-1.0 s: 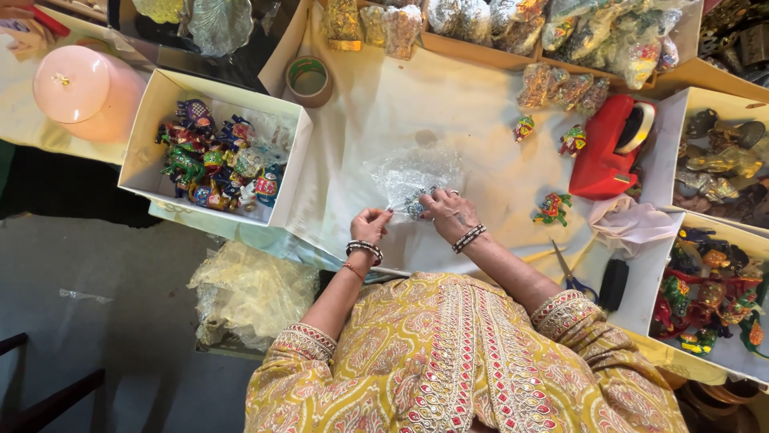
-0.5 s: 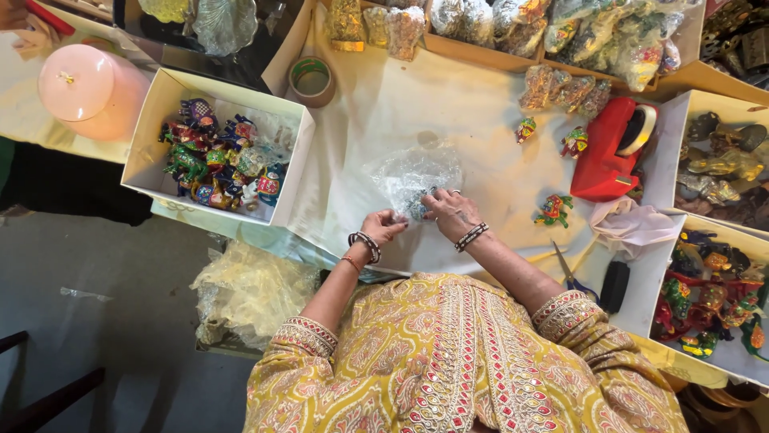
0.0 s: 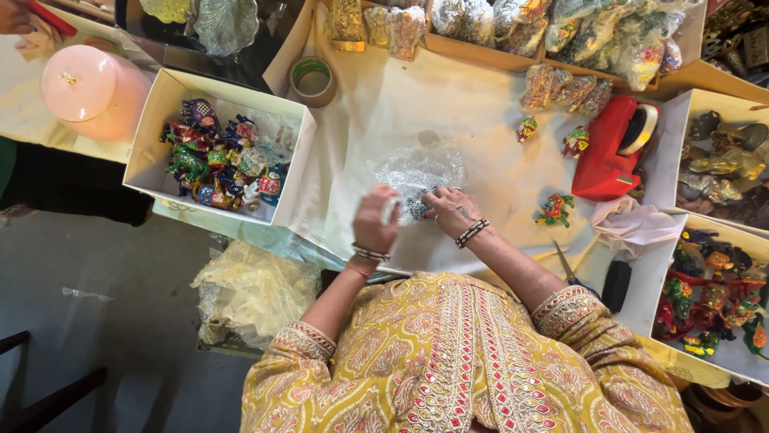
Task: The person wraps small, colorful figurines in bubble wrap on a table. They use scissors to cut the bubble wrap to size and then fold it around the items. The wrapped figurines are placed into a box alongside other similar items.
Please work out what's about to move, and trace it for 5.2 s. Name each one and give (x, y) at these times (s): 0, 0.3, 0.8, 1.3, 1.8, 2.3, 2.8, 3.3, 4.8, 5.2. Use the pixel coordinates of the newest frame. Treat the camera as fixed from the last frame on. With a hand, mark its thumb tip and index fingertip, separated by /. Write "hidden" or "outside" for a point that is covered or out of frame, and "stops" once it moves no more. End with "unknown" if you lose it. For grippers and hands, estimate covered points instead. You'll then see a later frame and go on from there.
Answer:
clear bubble wrap sheet: (417, 179) (420, 178) (423, 174) (430, 176) (439, 187) (425, 199) (423, 199) (435, 204) stops
left hand: (397, 204)/(394, 190) (426, 215)/(425, 186) (422, 206)/(424, 192) (411, 160)/(410, 139) (432, 191)/(429, 188) (428, 222)/(428, 212) (424, 226)/(432, 218) (422, 227)/(431, 220) (404, 216)/(430, 199) (425, 229)/(431, 224)
right hand: (425, 214)/(425, 201) (433, 210)/(430, 194) (436, 209)/(429, 191) (439, 210)/(426, 196) (440, 210)/(437, 208) (434, 217)/(444, 202) (445, 222)/(425, 204) (477, 214)/(471, 207) (461, 224)/(436, 208) (459, 223)/(434, 209)

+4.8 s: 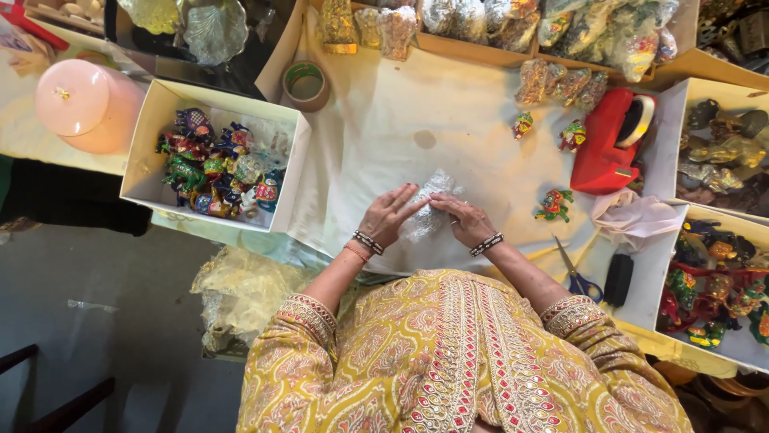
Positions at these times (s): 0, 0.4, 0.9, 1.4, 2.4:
left hand: (400, 212)/(424, 193) (421, 224)/(427, 219) (422, 234)/(430, 209) (414, 222)/(430, 218) (446, 225)/(440, 216)

